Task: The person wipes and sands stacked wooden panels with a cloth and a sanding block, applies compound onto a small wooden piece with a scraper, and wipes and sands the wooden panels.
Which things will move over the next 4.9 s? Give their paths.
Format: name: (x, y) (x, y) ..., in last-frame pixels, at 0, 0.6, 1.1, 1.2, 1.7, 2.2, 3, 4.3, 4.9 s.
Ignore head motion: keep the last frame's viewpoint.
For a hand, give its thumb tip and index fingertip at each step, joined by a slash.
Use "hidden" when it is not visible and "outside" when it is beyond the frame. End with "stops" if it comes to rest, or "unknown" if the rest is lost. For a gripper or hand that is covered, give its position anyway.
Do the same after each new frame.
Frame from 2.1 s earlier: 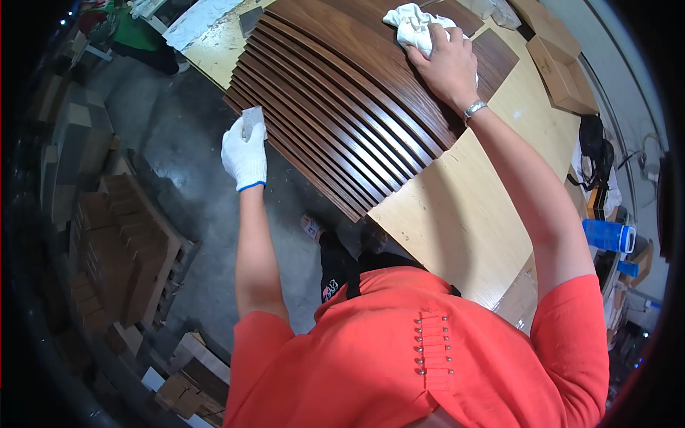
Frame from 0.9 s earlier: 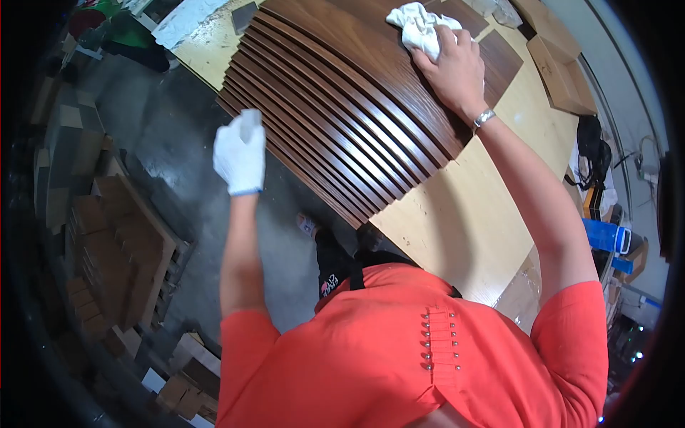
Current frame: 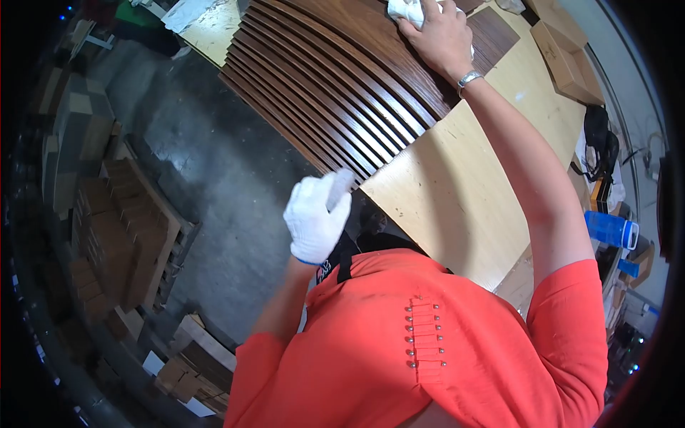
white cloth: (409, 11) (408, 1) (409, 0) outside (422, 3) outside outside (373, 90) (342, 98)
small gray sandpaper piece: (340, 185) (307, 156) (199, 71) (194, 47) (197, 5) stops
left hand: (344, 196)/(338, 177) (313, 163)/(309, 147) (195, 69)/(195, 68) (191, 45)/(190, 47) (194, 6)/(190, 7) outside outside (338, 59)/(324, 46) (351, 101)/(329, 78)
right hand: (404, 19)/outside (402, 21)/(423, 4) (409, 24)/(425, 2) (411, 25)/(424, 1) (420, 30)/(433, 4) outside (409, 21)/outside stops

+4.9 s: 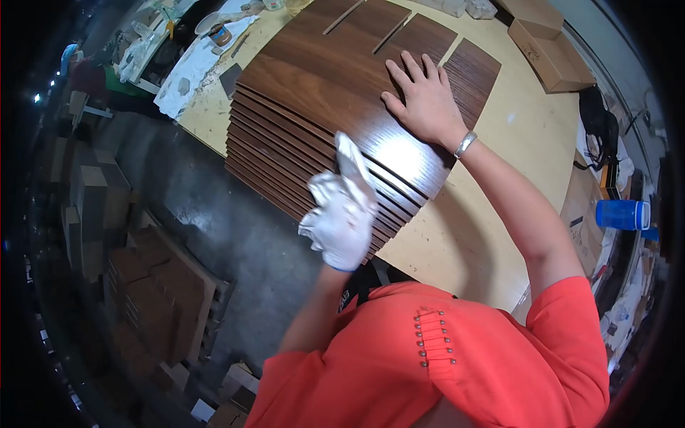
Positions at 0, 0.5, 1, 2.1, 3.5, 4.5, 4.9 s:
white cloth: (340, 190) (365, 201) (414, 256) (245, 122) (332, 214) (279, 191) (304, 204)
left hand: (350, 190)/(325, 173) (380, 210)/(357, 206) (404, 261)/(418, 257) (248, 114)/(247, 107) (375, 228)/(359, 208) (256, 207)/(249, 190) (275, 214)/(273, 200)
right hand: (386, 94)/(394, 61) (385, 94)/(394, 60) (385, 92)/(395, 61) (385, 96)/(395, 62) (387, 94)/(393, 61) (277, 167)/(279, 172) (293, 165)/(290, 171)

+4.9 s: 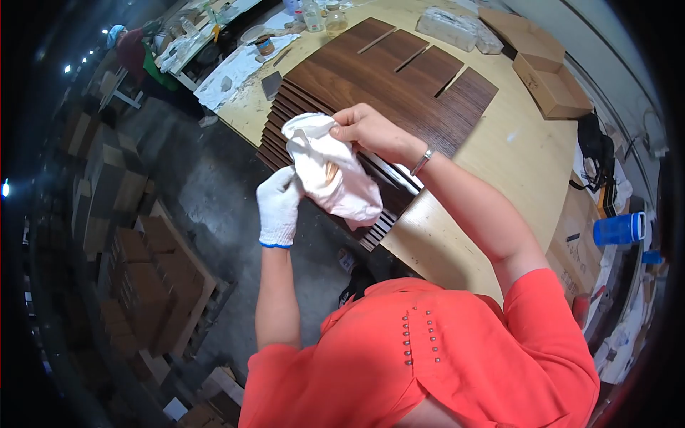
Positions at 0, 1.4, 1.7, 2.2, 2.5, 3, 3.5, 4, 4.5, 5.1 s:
white cloth: (330, 171) (298, 183) (326, 201) (283, 142) (296, 161) (267, 142) (269, 157) (254, 125) stops
left hand: (303, 179)/(303, 169) (211, 173)/(192, 161) (301, 195)/(287, 168) (295, 143)/(284, 140) (314, 160)/(308, 163) (272, 134)/(268, 139) (277, 157)/(271, 156) (282, 93)/(277, 98) (279, 98)/(273, 101) (276, 97)/(272, 105)
right hand: (327, 135)/(324, 140) (308, 166)/(304, 169) (319, 150)/(318, 159) (368, 113)/(368, 88) (369, 113)/(367, 87) (369, 112)/(366, 86) (370, 113)/(365, 88) (396, 219)/(413, 225) (384, 225)/(404, 234) (385, 221)/(407, 237)

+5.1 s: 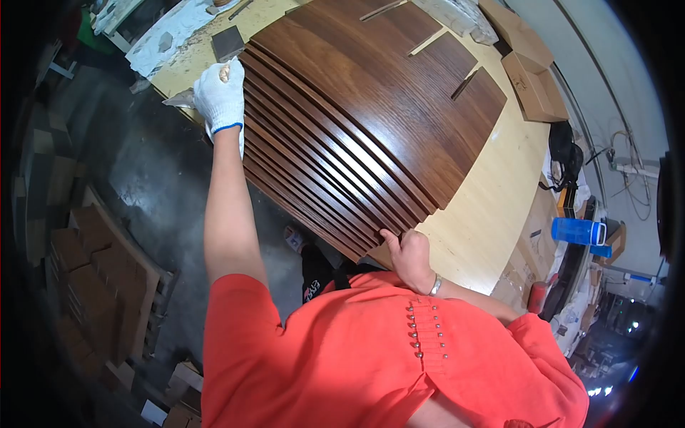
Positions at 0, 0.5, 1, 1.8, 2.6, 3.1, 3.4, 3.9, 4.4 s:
white cloth: (203, 105) (200, 106) (228, 86) (252, 46) (285, 59) (268, 75) (338, 157) (310, 148) (324, 204)
left hand: (237, 62)/(228, 72) (236, 62)/(228, 69) (247, 67)/(239, 66) (277, 34)/(274, 34) (303, 56)/(299, 52) (276, 74)/(275, 64) (371, 171)/(364, 147) (315, 147)/(316, 132) (347, 219)/(341, 209)
right hand: (377, 232)/(399, 248) (385, 226)/(406, 248) (410, 256)/(425, 260) (400, 135)/(405, 91) (401, 131)/(406, 87) (405, 124)/(405, 88) stops

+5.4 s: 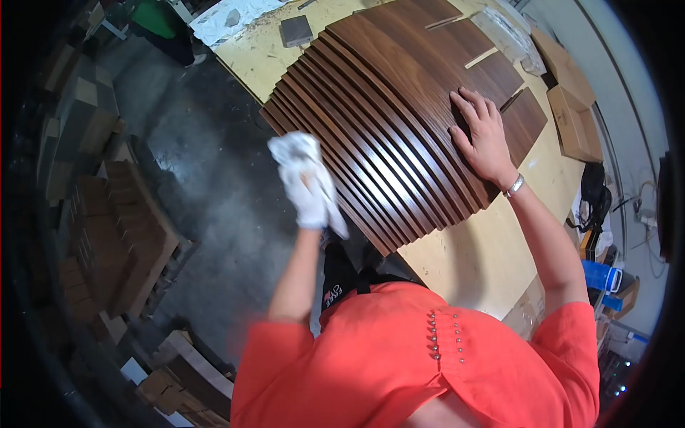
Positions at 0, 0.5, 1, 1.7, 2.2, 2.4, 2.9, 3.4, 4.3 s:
white cloth: (302, 163) (323, 185) (331, 193) (312, 172) (329, 170) (289, 134) (280, 138) (281, 138) (387, 224)
left hand: (305, 173)/(306, 168) (321, 173)/(318, 164) (323, 175)/(318, 172) (306, 151)/(295, 150) (339, 162)/(333, 160) (287, 97)/(281, 104) (291, 97)/(285, 83) (284, 91)/(279, 88) (408, 238)/(413, 230)

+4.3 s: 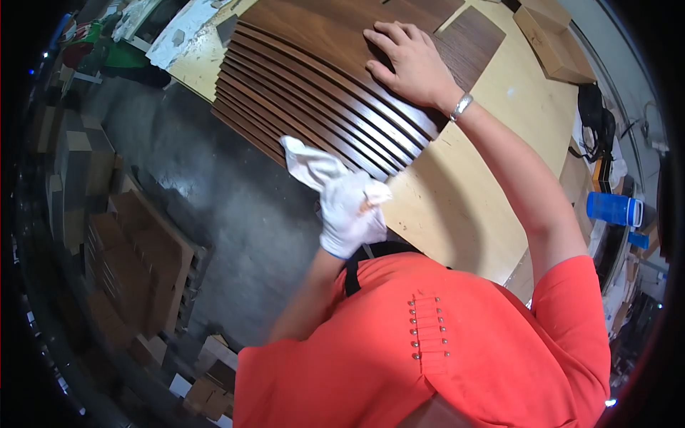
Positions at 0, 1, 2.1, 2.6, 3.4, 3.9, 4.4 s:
white cloth: (337, 182) (348, 208) (313, 102) (258, 83) (205, 32) outside (229, 91)
left hand: (364, 192)/(366, 182) (373, 223)/(378, 213) (308, 61)/(308, 56) (276, 68)/(271, 54) (186, 8)/(198, 8) outside outside
right hand: (369, 63)/(370, 32) (371, 63)/(372, 32) (375, 64)/(374, 33) (376, 61)/(374, 32) (379, 51)/(381, 30) outside (148, 201)/(148, 140)

